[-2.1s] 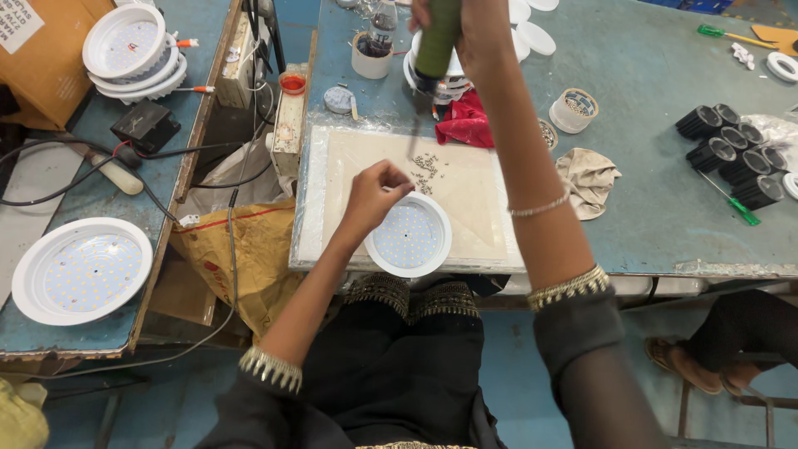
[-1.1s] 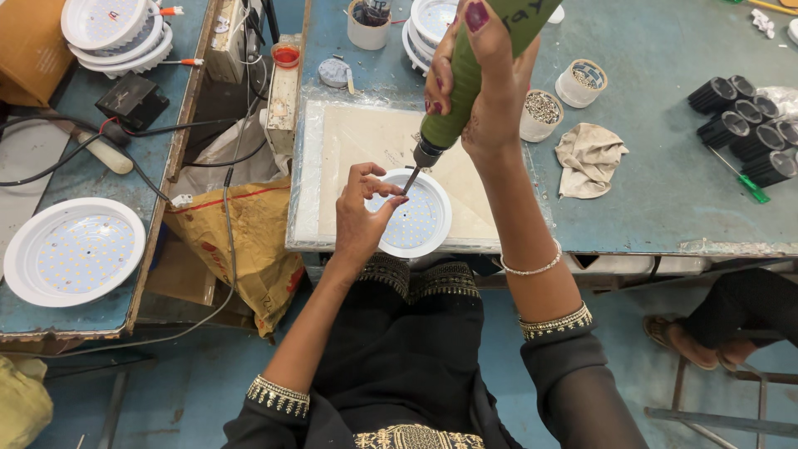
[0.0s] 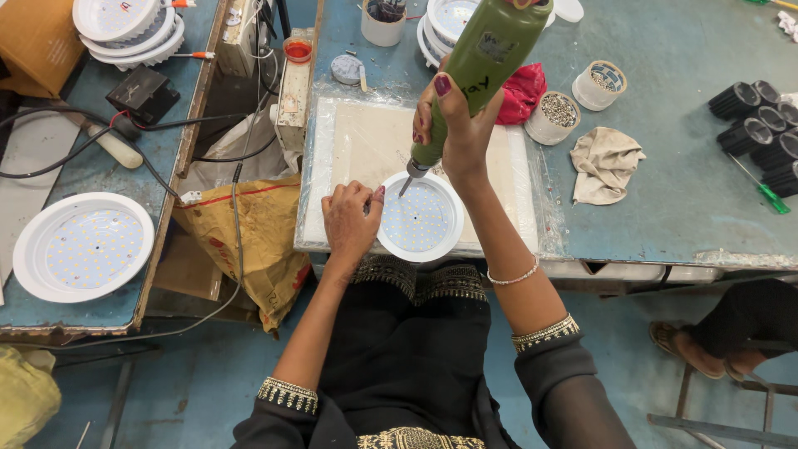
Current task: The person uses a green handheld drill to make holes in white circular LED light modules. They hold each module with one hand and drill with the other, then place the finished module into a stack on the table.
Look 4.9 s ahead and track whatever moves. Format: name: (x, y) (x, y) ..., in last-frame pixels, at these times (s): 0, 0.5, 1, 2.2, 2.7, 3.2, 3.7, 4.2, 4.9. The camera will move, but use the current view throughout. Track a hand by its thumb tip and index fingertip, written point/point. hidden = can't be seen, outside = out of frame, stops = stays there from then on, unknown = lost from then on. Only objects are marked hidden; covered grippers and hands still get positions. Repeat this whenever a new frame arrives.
green handheld electric drill: (479, 69) (468, 72) (510, 64) (586, 69) (577, 66) (589, 67) (548, 82) (515, 102) (509, 101)
left hand: (383, 192)/(376, 201) (382, 191)/(375, 201) (394, 175)/(383, 176) (443, 199)/(433, 192) (445, 217)/(434, 196) (446, 216)/(433, 197) (437, 214)/(423, 194) (437, 210)/(423, 191) (429, 214)/(413, 192)
right hand: (441, 78)/(436, 73) (427, 92)/(426, 80) (525, 34)/(490, 38) (687, 40)/(559, 57) (659, 61)/(549, 63) (675, 82)/(554, 67) (643, 69)/(547, 73) (561, 70)/(536, 84) (548, 64)/(534, 81)

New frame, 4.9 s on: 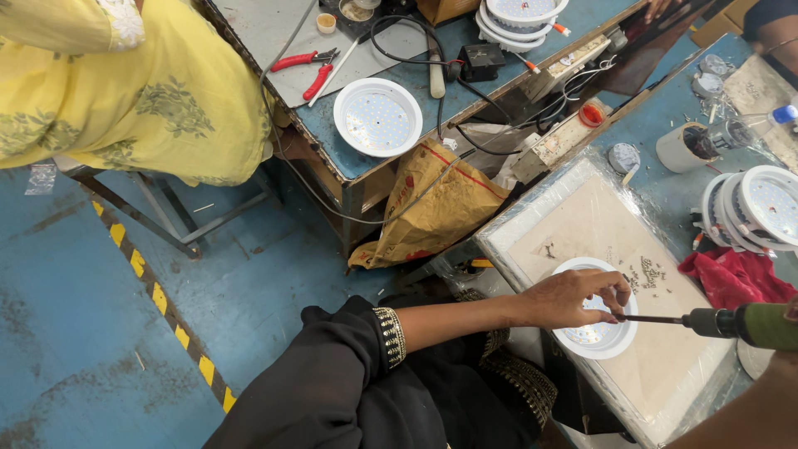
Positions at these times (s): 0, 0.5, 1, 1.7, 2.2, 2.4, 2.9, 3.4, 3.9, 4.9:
green handheld electric drill: (758, 324) outside outside outside outside outside outside outside outside outside
white circular LED light module: (591, 308) (598, 336) (590, 322) (584, 319) (583, 318) (581, 318) (589, 328) (597, 328) stops
left hand: (615, 326)/(622, 299) (591, 292)/(563, 287) (586, 282)/(562, 280) (582, 279)/(558, 280) (585, 281)/(560, 280) (583, 280)/(558, 279) (592, 303)/(590, 274) (606, 350)/(617, 337) (608, 343)/(614, 334) (605, 360)/(599, 340)
right hand: outside outside outside (790, 318)/outside (791, 310)/outside outside outside outside outside outside

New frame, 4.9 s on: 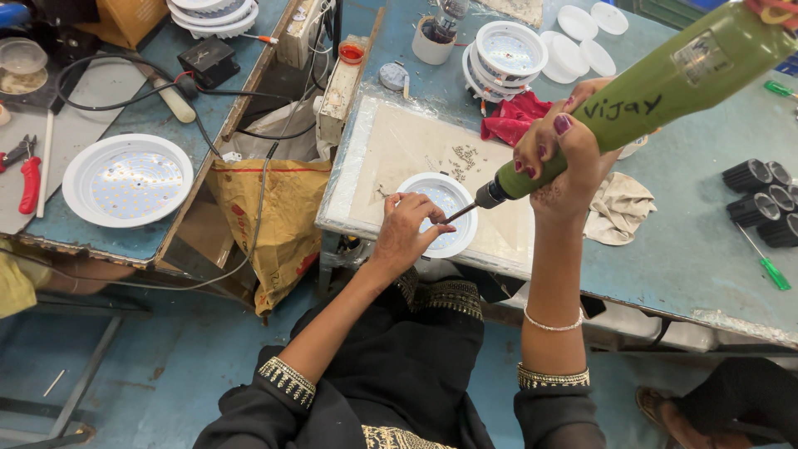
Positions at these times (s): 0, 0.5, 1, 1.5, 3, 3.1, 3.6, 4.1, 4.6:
green handheld electric drill: (636, 102) (619, 106) (603, 127) (575, 145) (561, 155) (555, 152) (584, 114) (565, 98) (582, 105)
left hand: (453, 232)/(440, 221) (449, 229)/(444, 204) (431, 223)/(417, 170) (429, 223)/(419, 169) (435, 217)/(412, 173) (434, 219)/(414, 170) (427, 216)/(416, 165) (442, 218)/(415, 173) (445, 218)/(413, 176)
right hand: (567, 123)/(576, 110) (558, 119)/(568, 106) (543, 142)/(553, 131) (518, 153)/(533, 144) (497, 163)/(517, 153) (498, 160)/(517, 149) (526, 130)/(539, 116) (539, 94)/(543, 88) (544, 111)/(553, 100)

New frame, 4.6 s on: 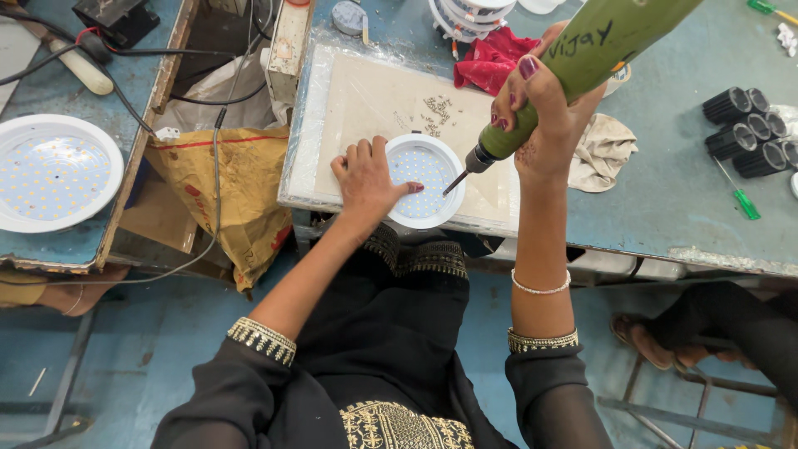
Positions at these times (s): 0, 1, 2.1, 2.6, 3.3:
green handheld electric drill: (576, 56) (620, 37) (638, 30) (643, 39) (631, 38)
left hand: (422, 190)/(383, 146) (403, 128)/(399, 123) (428, 102)/(433, 96) (435, 157)/(440, 148) (445, 195)/(450, 159)
right hand: (533, 67)/(541, 52) (575, 50)/(578, 34) (576, 60)/(584, 39) (602, 34)/(604, 22) (584, 38)/(589, 26)

